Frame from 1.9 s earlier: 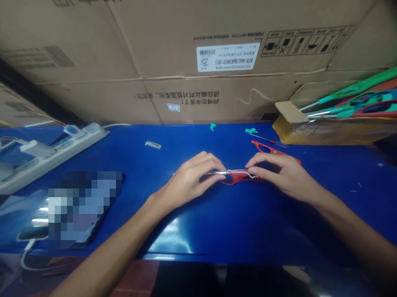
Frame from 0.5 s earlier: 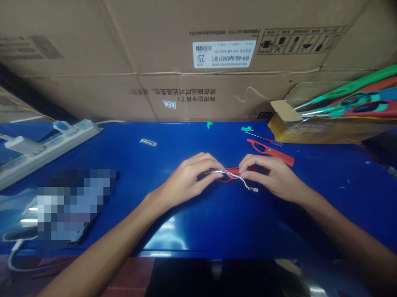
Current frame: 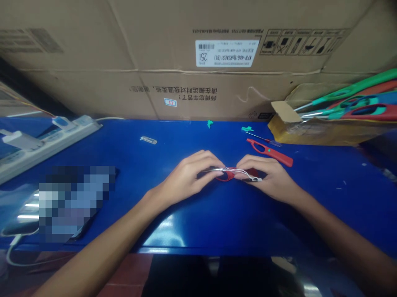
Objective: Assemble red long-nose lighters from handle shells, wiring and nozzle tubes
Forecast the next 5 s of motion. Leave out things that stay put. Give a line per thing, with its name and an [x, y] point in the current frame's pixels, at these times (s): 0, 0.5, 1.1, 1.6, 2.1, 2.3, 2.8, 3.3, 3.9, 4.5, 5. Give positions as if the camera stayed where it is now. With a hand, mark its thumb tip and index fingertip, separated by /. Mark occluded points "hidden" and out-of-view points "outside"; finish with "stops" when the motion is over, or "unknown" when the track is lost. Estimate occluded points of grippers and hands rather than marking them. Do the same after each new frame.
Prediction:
metal nozzle tube with white wires: [218, 170] [217, 170] [216, 172] [218, 176] [228, 176] [227, 174] [221, 170] [219, 170] stops
left hand: [222, 176]/[227, 171] [222, 176]/[229, 171] [221, 177]/[229, 174] [224, 183]/[232, 178] [224, 178]/[228, 179] [221, 175]/[223, 176] [219, 169]/[219, 171] [216, 166]/[213, 171] [219, 181]/[216, 170] [215, 178]/[214, 175] [216, 178]/[213, 174]
right hand: [236, 178]/[236, 177] [239, 174]/[235, 174] [236, 177]/[229, 169] [234, 175]/[229, 168] [231, 179]/[225, 174] [231, 180]/[224, 172] [233, 179]/[225, 169] [229, 178]/[226, 161] [227, 172]/[224, 175] [230, 172]/[226, 173] [230, 174]/[228, 174]

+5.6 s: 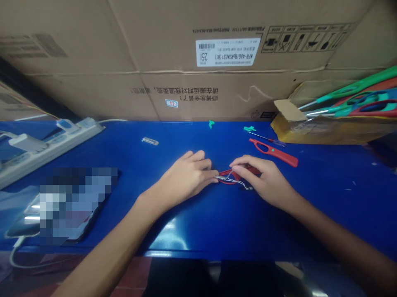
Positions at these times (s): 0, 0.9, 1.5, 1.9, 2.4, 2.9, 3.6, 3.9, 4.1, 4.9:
red lighter handle shell (open half): [234, 176] [235, 173] [235, 175] [235, 174] [235, 173] [233, 171] [235, 167] stops
metal nozzle tube with white wires: [221, 177] [217, 172] [219, 174] [218, 173] [219, 171] [216, 169] [184, 169] [184, 168] [184, 167] [172, 167]
left hand: [219, 181]/[219, 176] [215, 176]/[210, 173] [217, 179]/[214, 175] [215, 174]/[211, 174] [213, 173]/[210, 172] [211, 170]/[209, 170] [226, 181]/[234, 174] [226, 181]/[232, 174] [224, 181]/[233, 172] [208, 134]/[210, 125]
right hand: [234, 168]/[230, 170] [247, 173]/[245, 176] [246, 174]/[245, 178] [245, 174]/[244, 177] [243, 175]/[245, 176] [243, 174]/[240, 174] [242, 175]/[231, 171] [241, 174]/[232, 175] [241, 174]/[234, 177] [234, 172]/[235, 154]

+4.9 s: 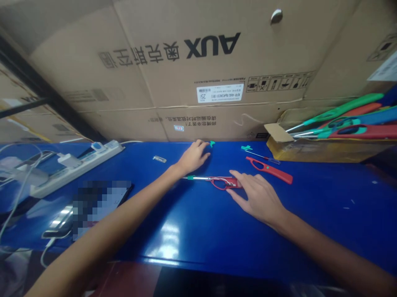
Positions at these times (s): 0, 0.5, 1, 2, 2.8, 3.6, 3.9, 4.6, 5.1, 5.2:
green plastic trigger: [212, 144] [216, 155] [219, 187] [219, 186] [220, 185] [221, 185] [222, 186] stops
left hand: [208, 153]/[209, 145] [214, 157]/[220, 152] [217, 186]/[219, 184] [214, 186]/[211, 184] [217, 184]/[213, 183] [220, 183]/[215, 182] [219, 185]/[219, 184] [217, 182]/[218, 184] stops
right hand: [230, 187]/[229, 171] [242, 168]/[241, 158] [238, 189]/[233, 181] [236, 190]/[228, 183] [234, 190]/[226, 180] [235, 190]/[230, 184] stops

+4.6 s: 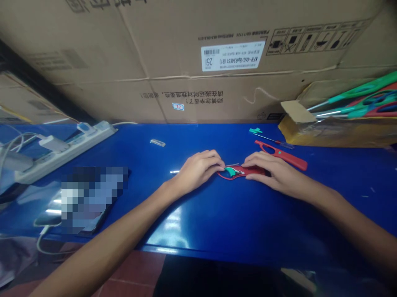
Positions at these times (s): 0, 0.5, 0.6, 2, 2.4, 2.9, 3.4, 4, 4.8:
red lighter handle shell (open half): [243, 172] [246, 171] [246, 172] [235, 172] [234, 172] [234, 170] [233, 171] [246, 175] [240, 176]
metal nozzle tube with white wires: [175, 172] [175, 172] [175, 172] [219, 169] [219, 169] [223, 166] [220, 166] [218, 168] [217, 170]
left hand: [224, 167]/[225, 170] [226, 167]/[226, 170] [226, 167]/[227, 169] [212, 168]/[213, 166] [214, 172]/[213, 172] [217, 169]/[218, 171] [215, 169]/[216, 169] [215, 174]/[215, 174] [215, 174]/[214, 174]
right hand: [247, 177]/[241, 169] [247, 176]/[242, 169] [247, 176]/[242, 169] [242, 183]/[230, 173] [244, 178]/[231, 176] [243, 177]/[232, 173] [243, 178]/[233, 177] [246, 164]/[240, 159] [245, 169]/[245, 176]

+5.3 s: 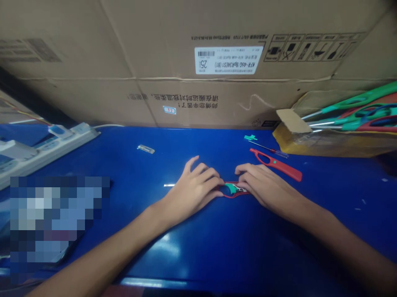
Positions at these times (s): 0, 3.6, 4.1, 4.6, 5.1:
small clear gas tank: [146, 149] [189, 149] [216, 175] [240, 187] [246, 190]
left hand: [224, 194]/[224, 185] [190, 155]/[189, 147] [223, 182]/[219, 173] [228, 189]/[245, 177] [228, 190]/[243, 181]
right hand: [242, 182]/[237, 183] [395, 123]/outside [247, 172]/[243, 166] [252, 177]/[248, 174] [249, 184]/[247, 184]

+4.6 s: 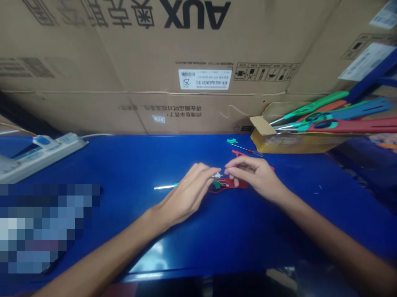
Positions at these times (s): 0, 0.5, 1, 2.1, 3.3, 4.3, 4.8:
small clear gas tank: [216, 176] [218, 179] [218, 182] [218, 180] [219, 178] [228, 174] [232, 183]
left hand: [210, 182]/[223, 171] [211, 184]/[222, 174] [213, 186]/[220, 180] [211, 185]/[222, 175] [214, 183]/[223, 172] [227, 179]/[230, 165] [224, 183]/[223, 182]
right hand: [228, 171]/[226, 169] [226, 176]/[226, 177] [223, 176]/[224, 180] [225, 178]/[226, 184] [226, 177]/[227, 180] [232, 179]/[222, 179] [238, 188]/[230, 187]

